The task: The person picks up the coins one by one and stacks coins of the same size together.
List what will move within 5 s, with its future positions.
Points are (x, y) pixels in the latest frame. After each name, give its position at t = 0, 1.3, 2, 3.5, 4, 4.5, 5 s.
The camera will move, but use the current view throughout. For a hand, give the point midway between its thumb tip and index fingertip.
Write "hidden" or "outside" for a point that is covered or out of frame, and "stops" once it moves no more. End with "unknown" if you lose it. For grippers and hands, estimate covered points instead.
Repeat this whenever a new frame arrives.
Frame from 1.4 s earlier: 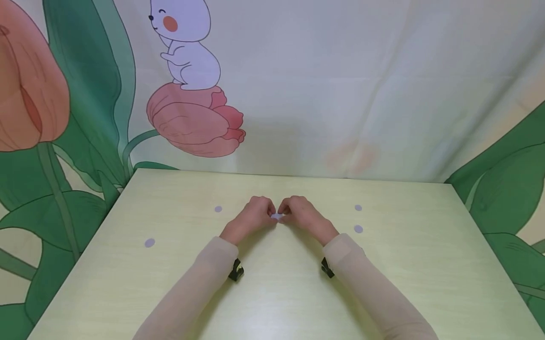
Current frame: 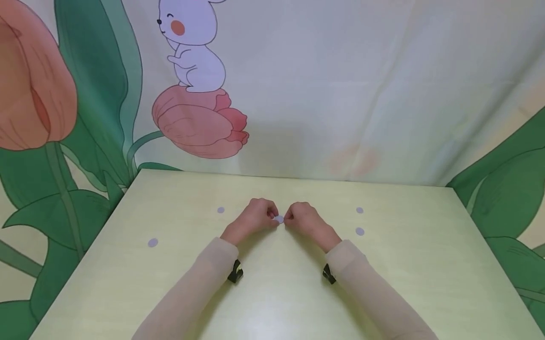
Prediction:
right hand: (280, 216) (279, 212) (329, 214) (344, 223) stops

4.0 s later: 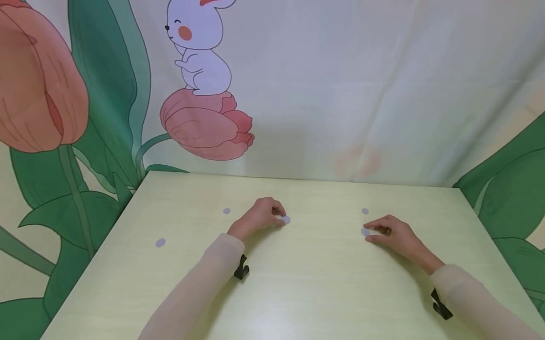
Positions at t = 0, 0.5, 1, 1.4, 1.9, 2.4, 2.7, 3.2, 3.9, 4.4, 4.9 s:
medium silver coin: (365, 231) (363, 232) (363, 231) (363, 231) (364, 232) (360, 226) (358, 224) (354, 226) (348, 225) (342, 226) (337, 228)
right hand: (349, 226) (348, 226) (348, 225) (348, 226) (348, 226) (344, 221) (342, 220) (339, 221) (334, 220) (329, 221) (323, 223)

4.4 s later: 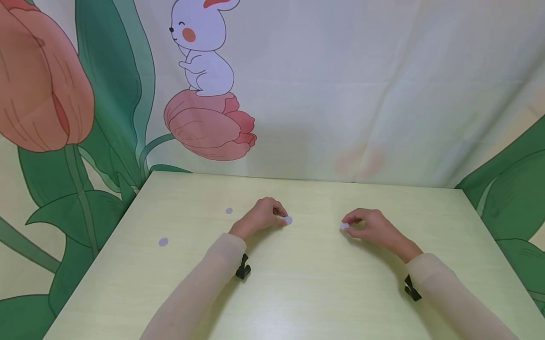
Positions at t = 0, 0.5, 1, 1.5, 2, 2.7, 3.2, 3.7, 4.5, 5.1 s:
medium silver coin: (344, 226) (338, 228) (329, 229) (324, 230) (318, 226) (311, 224) (303, 221) stops
right hand: (330, 221) (325, 222) (317, 225) (312, 224) (307, 222) (300, 220) (293, 216) stops

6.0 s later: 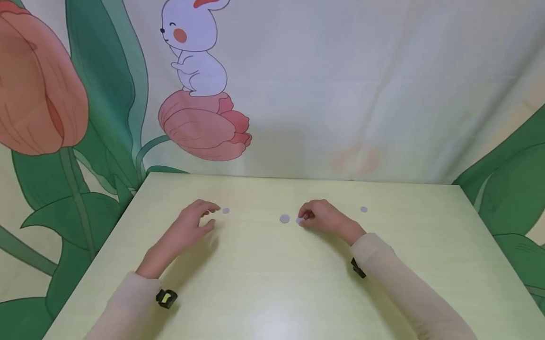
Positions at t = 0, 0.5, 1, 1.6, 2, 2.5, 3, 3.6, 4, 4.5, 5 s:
medium silver coin: (161, 242) (161, 242) (161, 242) (163, 240) (167, 240) (167, 238) (167, 239) (167, 240) (166, 241) (166, 241) (180, 232)
left hand: (217, 210) (164, 219) (164, 231) (167, 234) (175, 233) (174, 233) (175, 232) (175, 233) (175, 234) (175, 233) (187, 226)

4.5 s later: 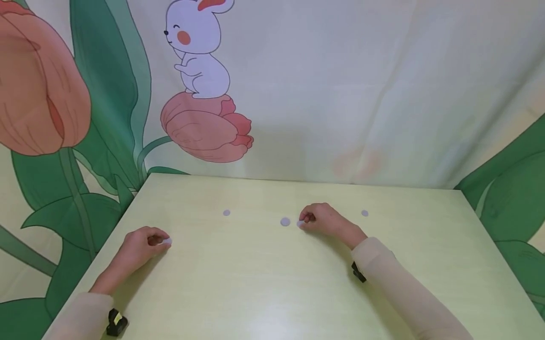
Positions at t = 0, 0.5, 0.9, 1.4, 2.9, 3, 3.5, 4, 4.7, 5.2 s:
medium silver coin: (167, 242) (181, 233) (192, 230) (198, 231) (220, 228) (222, 228) (231, 227) (253, 224) (273, 222) (277, 221)
left hand: (176, 234) (188, 227) (198, 225) (202, 226) (223, 224) (225, 223) (233, 223) (252, 221) (270, 217) (274, 217)

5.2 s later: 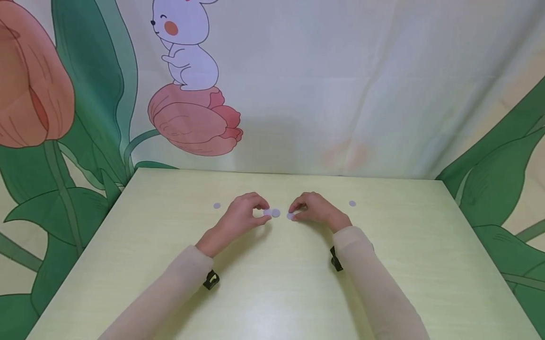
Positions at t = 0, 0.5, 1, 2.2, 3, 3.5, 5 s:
medium silver coin: (267, 212) (273, 211) (276, 211) (285, 210) (289, 213) stops
left hand: (264, 209) (269, 208) (271, 209) (281, 207) stops

